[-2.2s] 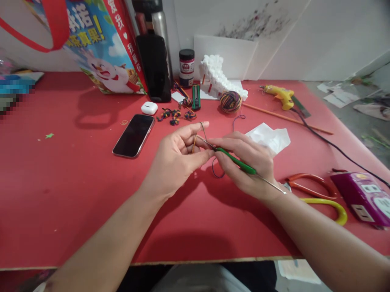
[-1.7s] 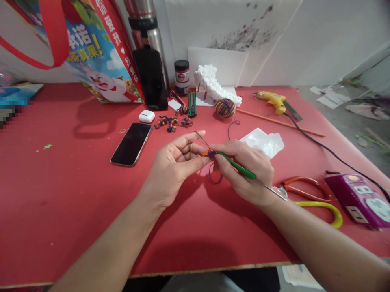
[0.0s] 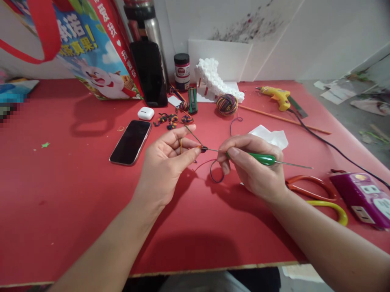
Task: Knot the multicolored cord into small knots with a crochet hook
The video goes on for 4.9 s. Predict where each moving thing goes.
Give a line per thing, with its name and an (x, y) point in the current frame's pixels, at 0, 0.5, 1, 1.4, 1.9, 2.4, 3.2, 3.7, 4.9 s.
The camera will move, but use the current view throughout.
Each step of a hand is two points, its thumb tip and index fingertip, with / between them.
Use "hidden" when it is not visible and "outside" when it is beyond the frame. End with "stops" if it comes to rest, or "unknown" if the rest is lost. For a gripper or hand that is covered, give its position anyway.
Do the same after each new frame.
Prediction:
green-handled crochet hook: (260, 158) (260, 158) (259, 156) (256, 170) (252, 172) (254, 172) (233, 192) (240, 163) (243, 162)
left hand: (208, 148)/(196, 128) (205, 147)/(196, 127) (203, 150)/(201, 125) (201, 152)/(201, 130) (206, 148)/(196, 134) (206, 149)/(197, 136) (200, 150)/(206, 140) (198, 146)/(193, 131) (205, 147)/(194, 131)
right hand: (228, 150)/(223, 152) (225, 150)/(221, 152) (225, 150)/(222, 153) (221, 157)/(214, 163) (221, 159)/(213, 162) (222, 158)/(214, 162) (211, 169)/(199, 164) (212, 151)/(207, 155) (216, 150)/(207, 149)

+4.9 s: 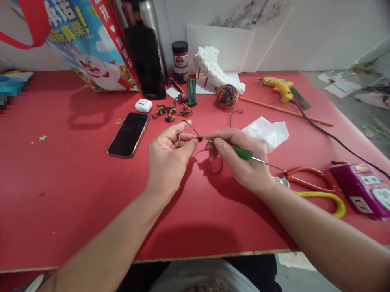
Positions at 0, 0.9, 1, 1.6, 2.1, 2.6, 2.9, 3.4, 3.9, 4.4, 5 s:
green-handled crochet hook: (241, 152) (234, 167) (234, 167) (232, 165) (245, 164) (247, 163) (240, 167) (231, 169) (249, 154) (251, 150) (250, 147)
left hand: (203, 138)/(191, 122) (210, 139)/(196, 120) (209, 139)/(196, 120) (208, 138)/(197, 117) (198, 135)/(193, 118) (200, 136)/(193, 120) (201, 138)/(194, 120) (203, 137)/(194, 126) (206, 137)/(199, 123) (205, 141)/(200, 128) (207, 140)/(198, 126)
right hand: (214, 141)/(205, 140) (209, 154)/(199, 148) (210, 155)/(200, 148) (210, 153)/(200, 148) (220, 152)/(207, 153) (220, 151)/(206, 152) (216, 153)/(203, 154) (211, 157)/(199, 153) (220, 138)/(212, 143) (219, 137)/(214, 145) (217, 136)/(216, 142)

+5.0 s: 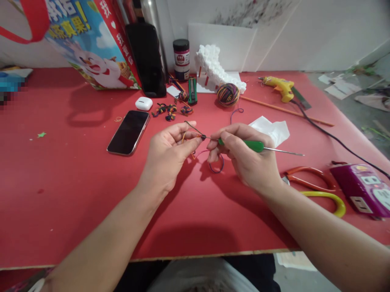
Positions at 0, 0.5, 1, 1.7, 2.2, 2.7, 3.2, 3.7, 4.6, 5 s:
green-handled crochet hook: (251, 145) (254, 145) (255, 147) (260, 147) (260, 148) (259, 148) (259, 148) (259, 148) (258, 152) (234, 173)
right hand: (217, 134)/(216, 141) (219, 133)/(219, 139) (219, 136)/(219, 143) (225, 133)/(222, 142) (224, 133)/(221, 141) (224, 134)/(222, 142) (224, 133)/(221, 140) (225, 136)/(220, 143) (224, 136)/(218, 145) (212, 156)/(201, 159)

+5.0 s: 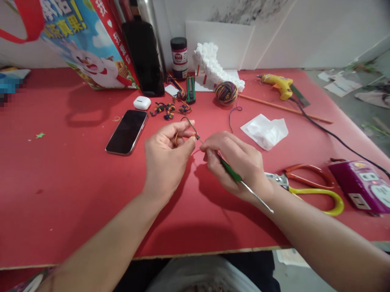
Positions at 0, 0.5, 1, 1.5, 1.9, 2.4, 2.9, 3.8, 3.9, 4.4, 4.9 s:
green-handled crochet hook: (232, 171) (225, 168) (219, 168) (220, 161) (217, 165) (223, 164) (216, 164) (225, 161) (223, 164) (229, 160) (235, 157)
left hand: (198, 138)/(195, 121) (197, 137)/(191, 125) (202, 136)/(189, 127) (205, 139)/(194, 129) (200, 132)/(190, 118) (201, 133)/(195, 111) (203, 129)/(189, 103) (191, 133)/(189, 100) (191, 133)/(190, 99) (193, 132)/(196, 99) (192, 136)/(200, 102)
right hand: (210, 154)/(199, 157) (205, 151)/(195, 152) (202, 152)/(188, 149) (202, 152)/(191, 146) (200, 152)/(189, 141) (203, 155)/(192, 143) (204, 151)/(193, 137) (206, 152)/(194, 145) (204, 152)/(191, 144) (207, 151)/(196, 146) (208, 149)/(200, 148)

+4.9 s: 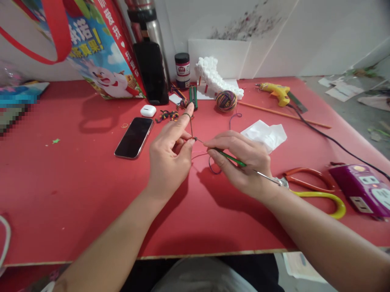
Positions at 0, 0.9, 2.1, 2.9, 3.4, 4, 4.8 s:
green-handled crochet hook: (235, 160) (252, 143) (256, 136) (258, 155) (258, 141) (250, 140) (241, 141)
multicolored cord with small knot: (195, 139) (201, 149) (204, 148) (200, 146) (201, 146) (197, 141) (206, 142)
left hand: (194, 140)/(202, 110) (200, 152)/(215, 119) (206, 148)/(214, 120) (202, 145)/(208, 116) (202, 143)/(206, 116) (199, 141)/(199, 113) (209, 143)/(207, 116)
right hand: (210, 152)/(203, 151) (215, 143)/(218, 150) (222, 138)/(227, 141) (221, 147)/(220, 157) (223, 138)/(225, 143) (221, 138)/(221, 136) (218, 139)/(221, 141)

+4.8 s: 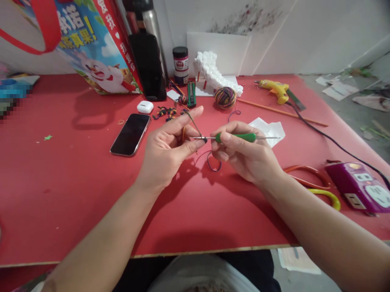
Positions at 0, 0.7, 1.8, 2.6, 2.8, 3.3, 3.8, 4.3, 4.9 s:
green-handled crochet hook: (240, 138) (241, 141) (232, 152) (238, 143) (241, 142) (246, 141) (256, 145) (252, 144) (234, 137)
multicolored cord with small knot: (204, 140) (205, 136) (196, 135) (197, 139) (194, 139) (190, 143) (194, 162) (201, 164) (198, 140)
left hand: (207, 141)/(206, 113) (211, 140)/(202, 116) (205, 132)/(188, 104) (206, 143)/(197, 106) (203, 144)/(196, 105) (197, 143)/(198, 107) (203, 164)/(219, 128) (208, 167)/(222, 132) (203, 145)/(205, 111)
right hand: (217, 136)/(219, 138) (216, 134)/(214, 130) (210, 144)/(202, 135) (219, 142)/(210, 131) (224, 141)/(212, 132) (229, 140)/(220, 134) (241, 149)/(226, 146) (243, 146)/(228, 148) (228, 131)/(216, 132)

